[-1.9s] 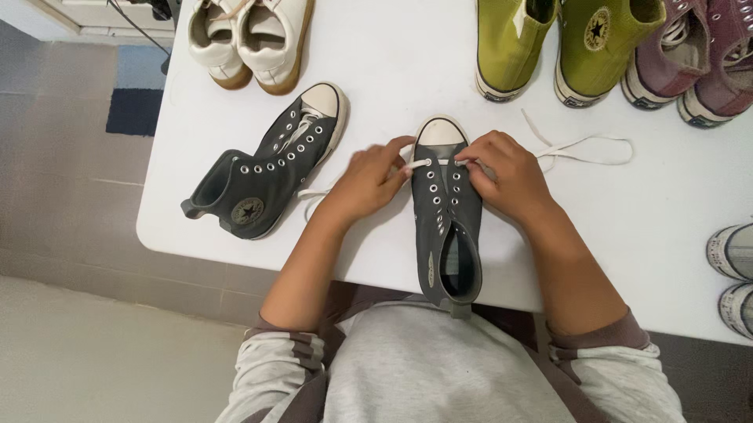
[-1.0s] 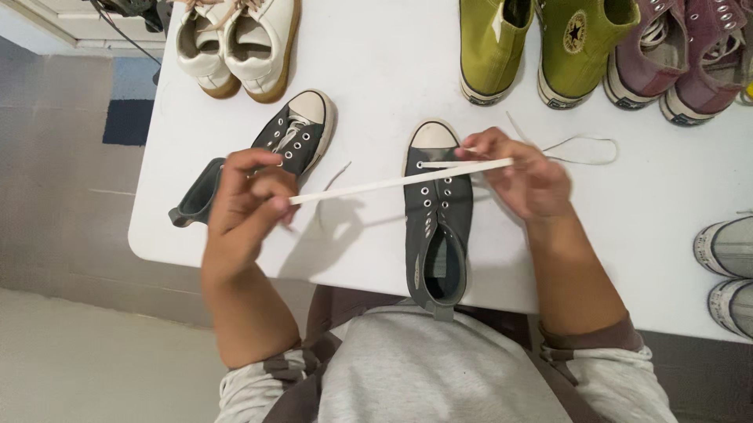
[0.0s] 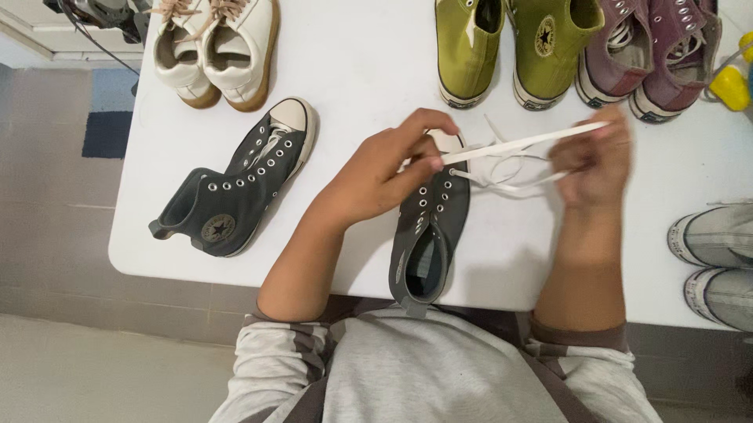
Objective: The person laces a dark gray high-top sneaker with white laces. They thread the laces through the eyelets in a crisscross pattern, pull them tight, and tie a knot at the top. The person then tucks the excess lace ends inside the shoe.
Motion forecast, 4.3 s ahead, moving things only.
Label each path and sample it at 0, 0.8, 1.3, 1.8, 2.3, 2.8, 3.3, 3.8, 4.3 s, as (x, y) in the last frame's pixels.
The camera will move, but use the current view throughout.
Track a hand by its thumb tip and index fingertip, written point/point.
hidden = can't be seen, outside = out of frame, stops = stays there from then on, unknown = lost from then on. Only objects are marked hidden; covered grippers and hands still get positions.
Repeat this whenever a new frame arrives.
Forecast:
white shoelace: (506, 159) (521, 147) (531, 147) (523, 151) (518, 155) (517, 154) (519, 157) (509, 157) (504, 159)
left hand: (438, 163)/(453, 129) (450, 168)/(460, 148) (456, 173)/(457, 148) (432, 188)/(430, 186) (430, 199)/(429, 182) (427, 195)/(426, 189) (427, 188)/(419, 185) (431, 229)/(399, 201) (405, 251)/(420, 220)
right hand: (604, 126)/(595, 142) (470, 175)/(478, 146) (460, 179)/(457, 164) (470, 192)/(469, 183) (455, 191)/(455, 183) (447, 192)/(450, 186) (446, 188)/(442, 172) (428, 183)/(427, 179) (422, 191)/(425, 186)

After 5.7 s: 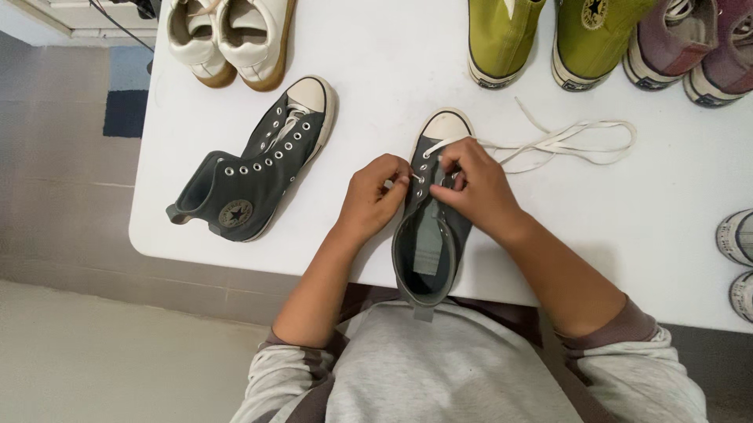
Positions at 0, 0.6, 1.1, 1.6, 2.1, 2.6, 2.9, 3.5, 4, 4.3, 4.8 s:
white shoelace: (524, 147) (491, 156) (469, 156) (479, 154) (480, 158) (484, 167) (488, 165) (502, 165) (457, 166) (458, 162) (454, 157)
left hand: (409, 177)/(409, 173) (376, 163)/(382, 170) (293, 175)/(292, 171) (298, 187)/(282, 182) (398, 201)/(396, 175) (418, 188)/(416, 184) (420, 187)/(418, 183) (416, 187)/(412, 182) (274, 166)/(282, 176) (331, 162)/(318, 153) (411, 191)/(406, 184)
right hand: (431, 190)/(445, 166) (456, 221)/(442, 209) (505, 156)/(502, 134) (552, 116)/(555, 100) (568, 140)/(577, 80) (523, 175)/(520, 95) (565, 171)/(567, 97) (639, 138)/(637, 102) (532, 157)/(515, 133) (483, 150)/(482, 135) (478, 146)/(468, 152)

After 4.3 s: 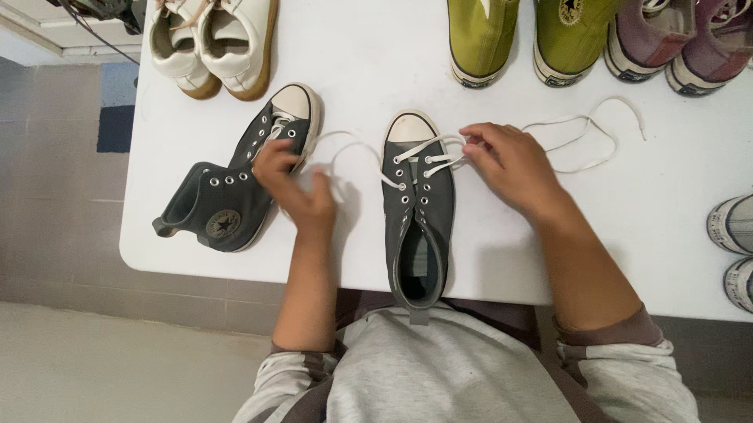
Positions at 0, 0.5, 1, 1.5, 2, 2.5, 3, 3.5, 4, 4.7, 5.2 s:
white shoelace: (441, 162) (438, 157) (428, 159) (424, 161) (420, 163) (418, 167) (416, 168) (413, 172) (409, 172) (396, 168) (398, 173)
left hand: (316, 169)/(302, 161) (397, 194)/(392, 187) (377, 196)/(373, 196) (395, 196)/(396, 187) (384, 197)/(389, 195) (355, 195)/(363, 199) (390, 192)/(387, 182) (391, 204)/(388, 196) (387, 207)/(386, 200) (377, 203)/(375, 195) (368, 202)/(368, 199)
right hand: (466, 150)/(465, 135) (461, 146)/(452, 152) (457, 157)/(456, 173) (445, 164)/(442, 167) (438, 167)/(433, 170) (428, 192)/(422, 162) (425, 185)/(420, 156) (428, 182)/(417, 163) (422, 181)/(415, 161) (405, 221)/(419, 184) (433, 228)/(417, 227)

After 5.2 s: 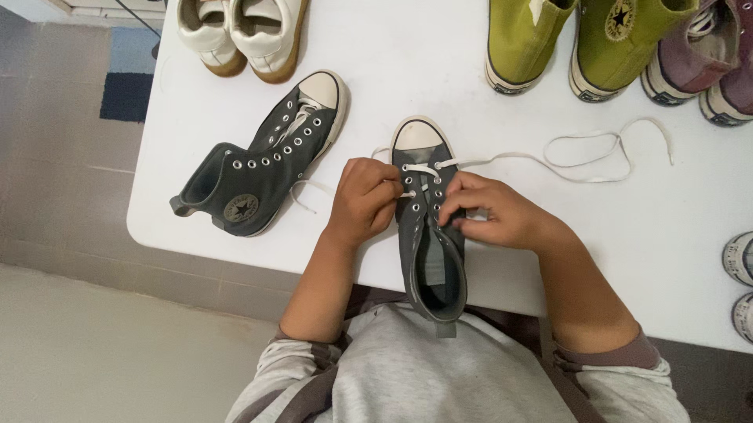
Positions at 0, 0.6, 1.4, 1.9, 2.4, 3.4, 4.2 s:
white shoelace: (429, 169) (429, 173) (431, 172) (472, 157) (526, 140) (506, 142) (441, 130)
left hand: (394, 196)/(395, 193) (402, 210)/(404, 199) (397, 208)/(388, 198) (432, 176)/(428, 159) (489, 142)/(494, 151) (572, 127)/(565, 140) (333, 91)/(346, 96)
right hand: (459, 228)/(442, 225) (460, 246)/(464, 234) (476, 223)/(460, 211) (491, 150)/(499, 142) (563, 119)/(558, 122) (551, 140)/(556, 130) (597, 140)/(579, 160)

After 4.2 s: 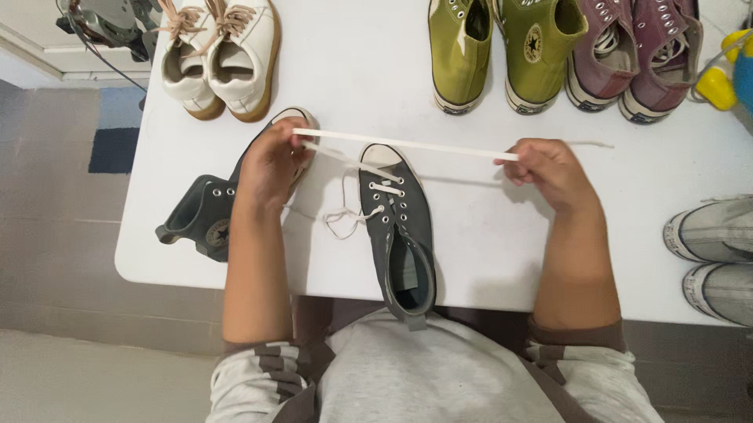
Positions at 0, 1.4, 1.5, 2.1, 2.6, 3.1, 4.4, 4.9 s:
white shoelace: (388, 153) (317, 211) (316, 219) (352, 197) (363, 196) (368, 196) (370, 204) (286, 238)
left hand: (290, 127)/(302, 130) (221, 242)/(214, 244) (244, 229)/(233, 220) (353, 209)/(351, 208) (356, 210)/(351, 204) (359, 208)/(357, 206) (370, 209)/(367, 203) (374, 216)/(374, 210)
right hand: (522, 149)/(514, 169) (381, 189)/(379, 195) (369, 193)/(365, 195) (376, 201)/(380, 201) (384, 207)/(378, 204) (381, 214)/(381, 210) (377, 206)/(382, 204) (408, 256)/(408, 246)

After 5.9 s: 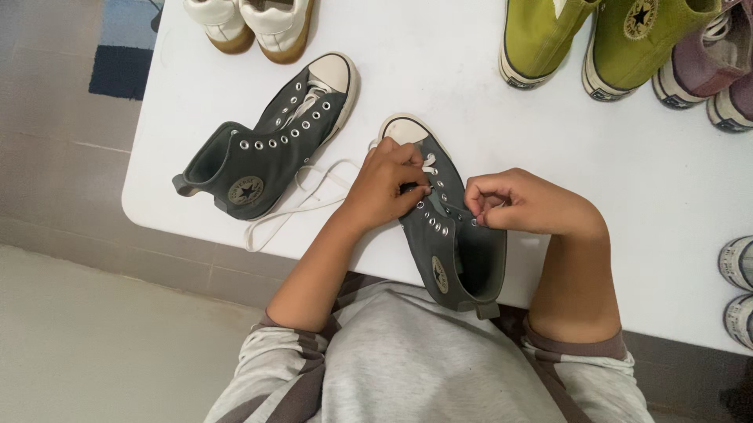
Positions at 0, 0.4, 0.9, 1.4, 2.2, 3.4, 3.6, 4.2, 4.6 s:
white shoelace: (324, 195) (322, 196) (326, 197) (419, 172) (431, 165) (431, 163) (429, 164) stops
left hand: (425, 193)/(423, 189) (423, 197)/(422, 191) (435, 194)/(430, 188) (436, 214)/(422, 133) (433, 218)/(426, 126) (415, 167)/(412, 162) (409, 175)/(409, 170) stops
right hand: (492, 221)/(487, 221) (490, 223)/(487, 224) (460, 188)/(452, 174) (468, 185)/(469, 183) (454, 196)/(453, 178) (443, 166)/(443, 152) (442, 158)/(443, 163) (434, 161)/(444, 156) (433, 185)/(438, 183)

